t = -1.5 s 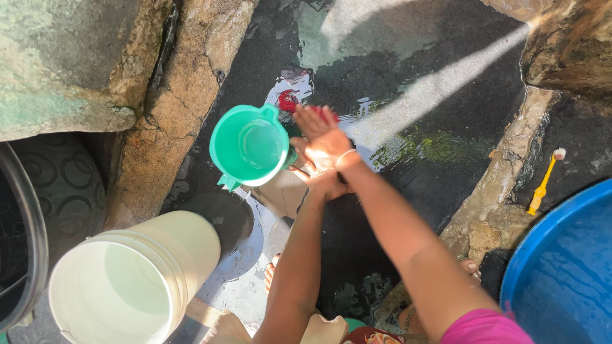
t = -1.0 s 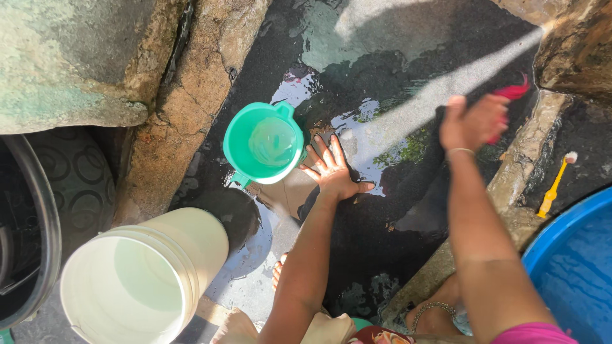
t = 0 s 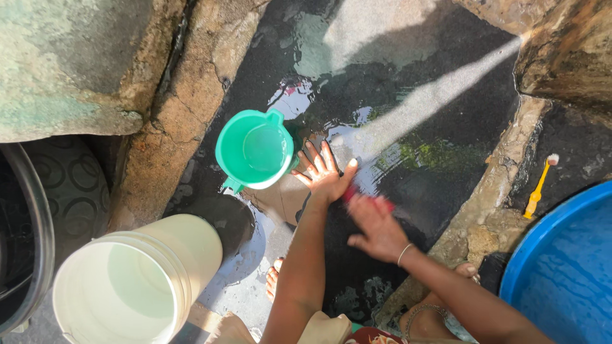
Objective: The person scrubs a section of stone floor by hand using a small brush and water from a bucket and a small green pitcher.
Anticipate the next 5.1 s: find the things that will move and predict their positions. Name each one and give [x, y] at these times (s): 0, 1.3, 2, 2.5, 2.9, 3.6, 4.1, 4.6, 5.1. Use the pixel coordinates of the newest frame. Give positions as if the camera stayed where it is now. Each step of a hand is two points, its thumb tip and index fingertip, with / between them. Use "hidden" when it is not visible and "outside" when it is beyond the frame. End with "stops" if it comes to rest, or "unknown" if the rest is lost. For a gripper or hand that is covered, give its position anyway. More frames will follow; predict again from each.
small green pitcher: [256, 149] [256, 149] [256, 149] [256, 149] [239, 151] [185, 159] stops
small red scrubber: [368, 201] [485, 97] [482, 106] [342, 224] [489, 108] [411, 178] [249, 138] [320, 143] [396, 148]
left hand: [357, 164]/[320, 142] [355, 163]/[322, 144] [353, 162]/[323, 144] [348, 159]/[320, 141] [300, 142]/[273, 137] [419, 212]/[417, 181] [292, 141]/[265, 127] [332, 145]/[321, 127] [398, 182]/[398, 151]
right hand: [353, 235]/[358, 197] [431, 114]/[463, 93] [444, 133]/[469, 108] [332, 257]/[329, 223] [439, 119]/[470, 105] [438, 120]/[463, 105] [426, 120]/[450, 105] stops

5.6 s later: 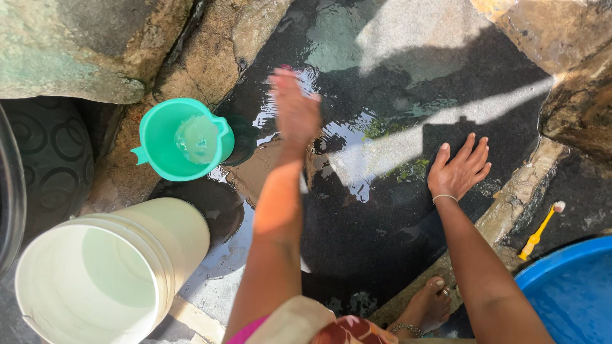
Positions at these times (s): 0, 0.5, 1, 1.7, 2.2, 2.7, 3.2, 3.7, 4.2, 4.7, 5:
small green pitcher: [185, 140] [185, 140] [185, 140] [185, 140] [186, 141] [168, 166] stops
small red scrubber: [285, 75] [340, 158] [419, 223] [420, 173] [247, 101] [256, 112] [265, 123] [370, 158] [386, 142] [248, 87] [425, 125]
left hand: [316, 98]/[291, 75] [344, 193]/[339, 164] [404, 253]/[416, 223] [418, 200]/[419, 166] [270, 112]/[243, 90] [359, 213]/[348, 185] [298, 138]/[276, 119] [377, 194]/[376, 163] [379, 177]/[378, 149] [287, 96]/[258, 75] [426, 154]/[430, 120]

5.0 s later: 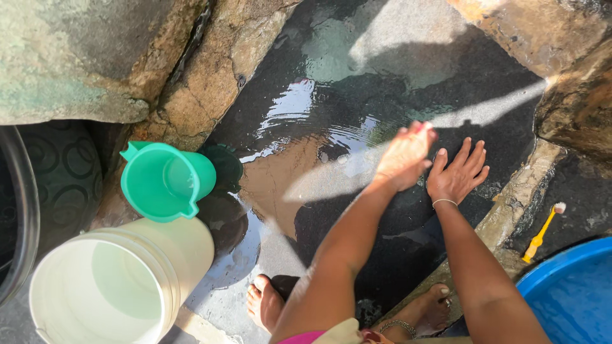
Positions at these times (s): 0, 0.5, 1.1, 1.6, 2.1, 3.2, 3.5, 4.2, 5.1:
small red scrubber: [420, 129] [254, 83] [265, 79] [387, 113] hidden [296, 128] [337, 118] [287, 124] [381, 211]
left hand: [422, 158]/[424, 125] [292, 87]/[269, 66] [292, 91]/[268, 70] [394, 145]/[396, 113] [391, 197]/[382, 165] [311, 151]/[297, 126] [353, 149]/[341, 117] [308, 142]/[289, 121] [380, 245]/[379, 215]

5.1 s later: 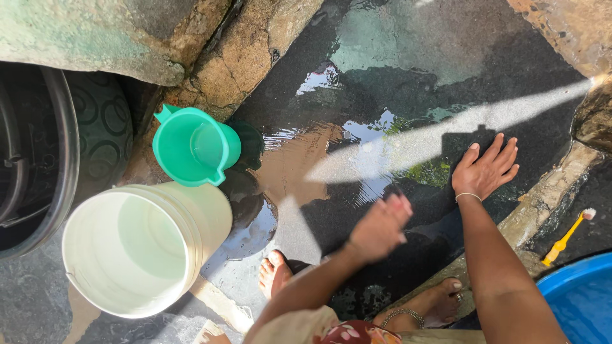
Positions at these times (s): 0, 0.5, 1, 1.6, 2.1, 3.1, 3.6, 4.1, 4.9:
small red scrubber: [402, 204] [290, 129] [314, 119] [399, 143] [400, 126] [403, 193] [394, 153] [272, 101] [289, 83]
left hand: [398, 237]/[399, 207] [320, 150]/[304, 125] [332, 143]/[321, 120] [399, 169]/[400, 140] [408, 159]/[405, 130] [390, 213]/[397, 181] [398, 190]/[396, 163] [302, 115]/[279, 93] [325, 96]/[300, 74]

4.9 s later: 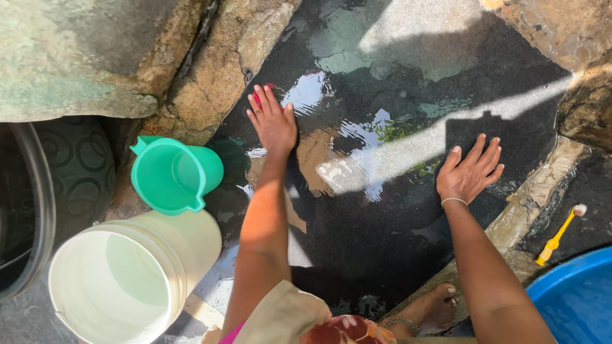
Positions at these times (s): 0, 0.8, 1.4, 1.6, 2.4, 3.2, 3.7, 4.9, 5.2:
small red scrubber: [262, 96] [275, 49] [352, 32] [267, 47] [258, 54] [311, 63] [398, 89] [288, 113] [319, 97]
left hand: [300, 105]/[273, 85] [312, 59]/[286, 39] [368, 66]/[359, 41] [301, 53]/[277, 33] [290, 64]/[270, 41] [333, 88]/[317, 64] [417, 123]/[408, 90] [306, 138]/[291, 116] [337, 124]/[319, 98]

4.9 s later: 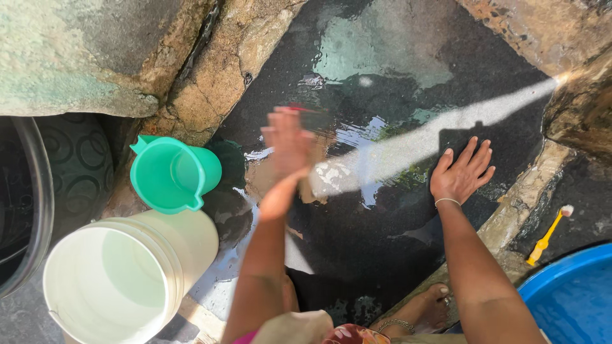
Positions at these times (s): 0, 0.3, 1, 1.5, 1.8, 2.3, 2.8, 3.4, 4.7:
small red scrubber: [289, 112] [320, 97] [285, 80] [316, 94] [302, 113] [280, 113] [413, 154] [368, 156] [251, 106]
left hand: [307, 137]/[291, 115] [337, 123]/[320, 98] [314, 100]/[288, 79] [327, 123]/[319, 99] [321, 136]/[301, 116] [298, 136]/[281, 114] [406, 187]/[409, 156] [371, 192]/[369, 169] [290, 123]/[262, 104]

